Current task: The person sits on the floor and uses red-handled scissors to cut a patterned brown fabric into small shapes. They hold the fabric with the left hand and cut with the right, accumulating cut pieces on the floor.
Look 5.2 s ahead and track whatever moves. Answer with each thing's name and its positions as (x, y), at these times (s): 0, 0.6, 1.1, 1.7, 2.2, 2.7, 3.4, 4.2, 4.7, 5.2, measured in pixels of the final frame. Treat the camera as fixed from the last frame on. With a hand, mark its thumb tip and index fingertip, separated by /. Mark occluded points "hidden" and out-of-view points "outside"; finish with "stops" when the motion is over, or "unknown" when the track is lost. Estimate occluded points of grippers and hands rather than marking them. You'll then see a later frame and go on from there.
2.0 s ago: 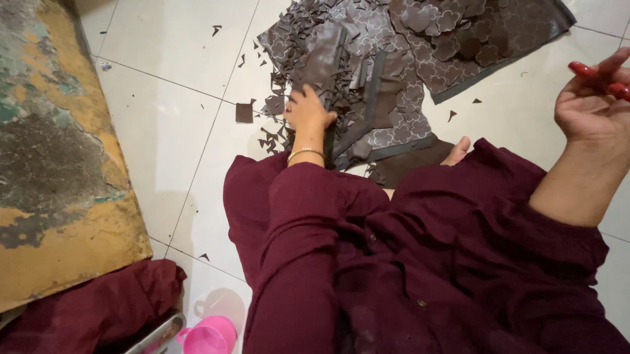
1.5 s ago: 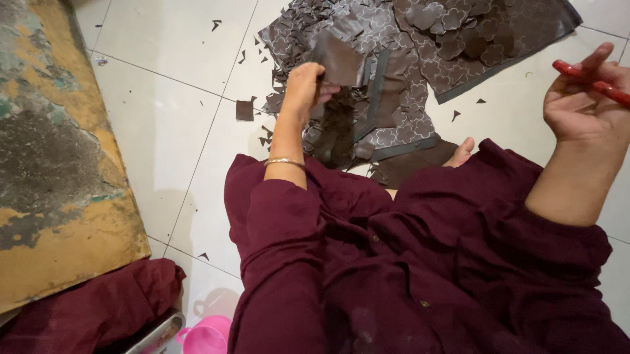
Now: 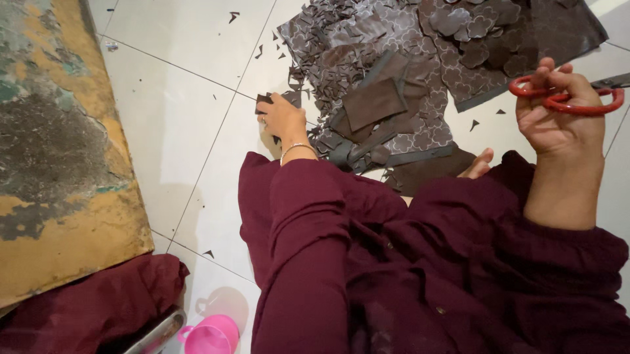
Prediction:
red-handled scissors: (576, 94) (578, 95) (578, 95) (574, 94) (575, 96) (573, 95) (571, 97) (567, 91) (553, 85) (443, 103)
flower-patterned brown fabric sheet with grey edge: (413, 126) (413, 126) (413, 126) (413, 126) (413, 126) (413, 126) (411, 126) (357, 36) (390, 38) (431, 39)
small square brown fabric scrap: (265, 104) (330, 78) hidden hidden hidden hidden hidden hidden hidden hidden
left hand: (302, 113)/(276, 98) (326, 85)/(319, 81) (344, 93)/(327, 83) (341, 94)/(327, 89) (343, 104)/(323, 74) (341, 99)/(317, 66) (352, 90)/(333, 79) (333, 10)/outside unknown
right hand: (553, 76)/(567, 69) (550, 73)/(565, 66) (550, 79)/(565, 71) (546, 80)/(560, 71) (546, 81)/(559, 72) (545, 82)/(558, 73) (543, 84)/(555, 75) (533, 80)/(545, 73) (517, 74)/(529, 68) (446, 74)/(423, 89)

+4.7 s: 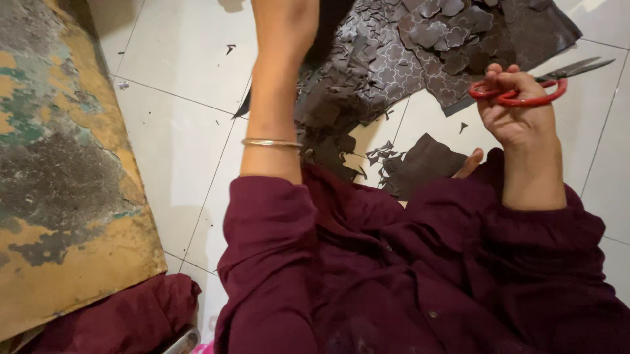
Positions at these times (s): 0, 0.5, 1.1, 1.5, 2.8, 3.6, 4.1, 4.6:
red-handled scissors: (537, 84) (431, 110) (519, 44) (529, 51) (501, 62) (446, 95) (465, 88) (563, 68)
flower-patterned brown fabric sheet with grey edge: (367, 57) (396, 53) (402, 56) (396, 77) (356, 72) (325, 81) (369, 106) (422, 74)
right hand: (501, 76)/(512, 69) (429, 82)/(411, 98) (476, 68)/(493, 55) (491, 64)/(505, 57) (464, 72)/(455, 78) (416, 104)/(411, 108) (426, 106)/(441, 101) (501, 85)/(508, 81)

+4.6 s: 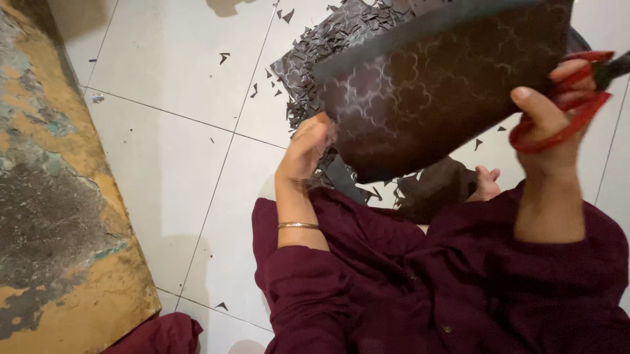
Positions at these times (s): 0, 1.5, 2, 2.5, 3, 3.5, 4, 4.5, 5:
red-handled scissors: (586, 87) (436, 131) (463, 106) (493, 92) (456, 111) (439, 108) (413, 154) (405, 166) (405, 168)
flower-patterned brown fabric sheet with grey edge: (438, 88) (302, 87) (351, 89) (390, 106) (374, 104) (366, 99) (361, 97) (364, 93) (368, 90)
left hand: (326, 128)/(335, 135) (330, 100)/(318, 87) (357, 119)/(348, 95) (343, 114)/(342, 105) (348, 131)/(320, 131) (362, 153)/(349, 141) (361, 150)/(344, 131) (358, 142)/(343, 125) (355, 132)/(353, 125)
right hand: (518, 100)/(528, 97) (425, 140)/(415, 144) (450, 106)/(449, 133) (450, 111)/(466, 99) (430, 131)/(442, 127) (424, 113)/(424, 126) (410, 162)/(404, 178) (409, 169)/(397, 193) (428, 165)/(394, 196)

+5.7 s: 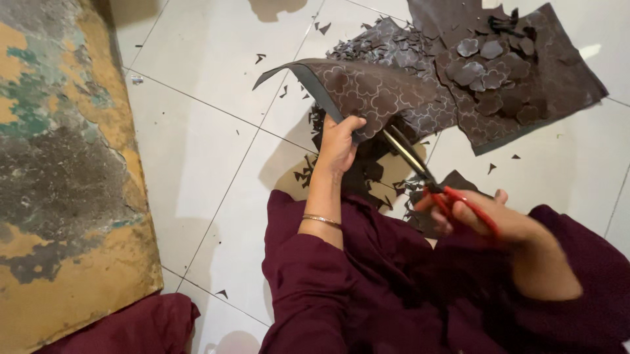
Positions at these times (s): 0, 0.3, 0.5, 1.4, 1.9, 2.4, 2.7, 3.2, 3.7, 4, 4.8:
red-handled scissors: (435, 187) (446, 160) (429, 175) (414, 166) (418, 168) (417, 168) (418, 167) (416, 168) (414, 165) (415, 163) (465, 217)
flower-patterned brown fabric sheet with grey edge: (364, 93) (344, 90) (345, 92) (358, 101) (360, 100) (360, 100) (362, 100) (361, 101) (363, 102) (362, 100) (404, 126)
left hand: (360, 121)/(356, 102) (348, 115)/(341, 97) (349, 118)/(340, 100) (366, 129)/(359, 110) (369, 129)/(363, 112) (370, 130)/(364, 112) (373, 131)/(369, 114) (374, 132)/(369, 112) (374, 132)/(370, 111) (375, 130)/(369, 109) (417, 175)/(414, 140)
right hand: (453, 209)/(421, 208) (450, 190)/(435, 179) (433, 200)/(423, 192) (418, 187)/(404, 186) (425, 182)/(414, 193) (423, 185)/(410, 191) (425, 184)/(411, 191) (428, 190)/(408, 191) (426, 186)/(408, 191) (422, 172)/(407, 188) (483, 247)/(443, 236)

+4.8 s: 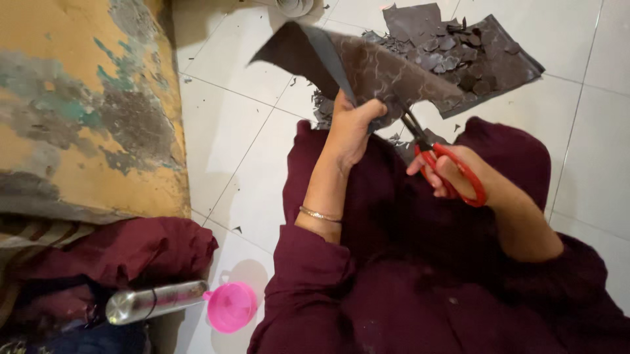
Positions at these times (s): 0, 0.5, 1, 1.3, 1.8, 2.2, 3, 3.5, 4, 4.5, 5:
red-handled scissors: (425, 145) (433, 120) (398, 93) (384, 101) (390, 116) (384, 108) (385, 111) (390, 114) (397, 122) (390, 110) (388, 112)
flower-patterned brown fabric sheet with grey edge: (369, 71) (377, 38) (353, 35) (348, 59) (354, 68) (339, 67) (351, 72) (354, 73) stops
left hand: (383, 107)/(378, 82) (388, 75)/(384, 46) (359, 60)/(354, 40) (351, 77)/(346, 58) (357, 91)/(352, 76) (347, 89)/(342, 74) (352, 96)/(350, 80) (360, 100)/(357, 85) (363, 101)/(361, 84) (366, 98)/(363, 82) (367, 95)/(364, 78)
right hand: (435, 156)/(416, 173) (444, 131)/(421, 147) (401, 102)/(391, 120) (392, 103)/(381, 124) (397, 118)/(386, 141) (390, 111)/(385, 134) (399, 106)/(388, 143) (399, 111)/(391, 146) (411, 124)/(394, 154) (416, 100)/(382, 145) (408, 109)/(384, 146)

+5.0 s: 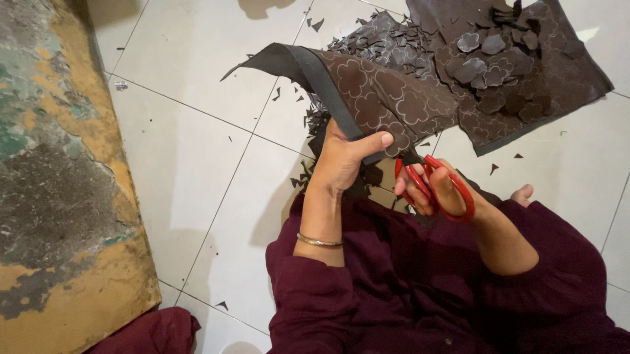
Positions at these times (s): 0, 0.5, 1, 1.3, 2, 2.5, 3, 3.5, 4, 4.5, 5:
red-handled scissors: (413, 159) (414, 160) (415, 162) (415, 163) (421, 165) (425, 166) (413, 157) (421, 168) (423, 173) (430, 175) (430, 175)
flower-patterned brown fabric sheet with grey edge: (372, 98) (373, 98) (377, 98) (377, 99) (379, 100) (379, 104) (367, 114) (346, 93) (345, 94) (355, 97) (354, 98)
left hand: (387, 138)/(381, 108) (387, 142)/(383, 117) (391, 147)/(388, 123) (393, 150)/(391, 126) (395, 166)/(399, 136) (384, 166)/(383, 114) (354, 120)/(343, 90) (360, 129)/(354, 106) (364, 131)/(360, 111) (370, 141)/(367, 120) (372, 144)/(370, 119)
right hand: (450, 174)/(403, 194) (450, 177)/(402, 194) (451, 175)/(396, 195) (450, 178)/(393, 192) (453, 179)/(396, 190) (441, 182)/(419, 195) (401, 183)/(413, 167) (443, 183)/(427, 201) (447, 191)/(418, 197) (449, 195)/(422, 194) (457, 196)/(427, 199)

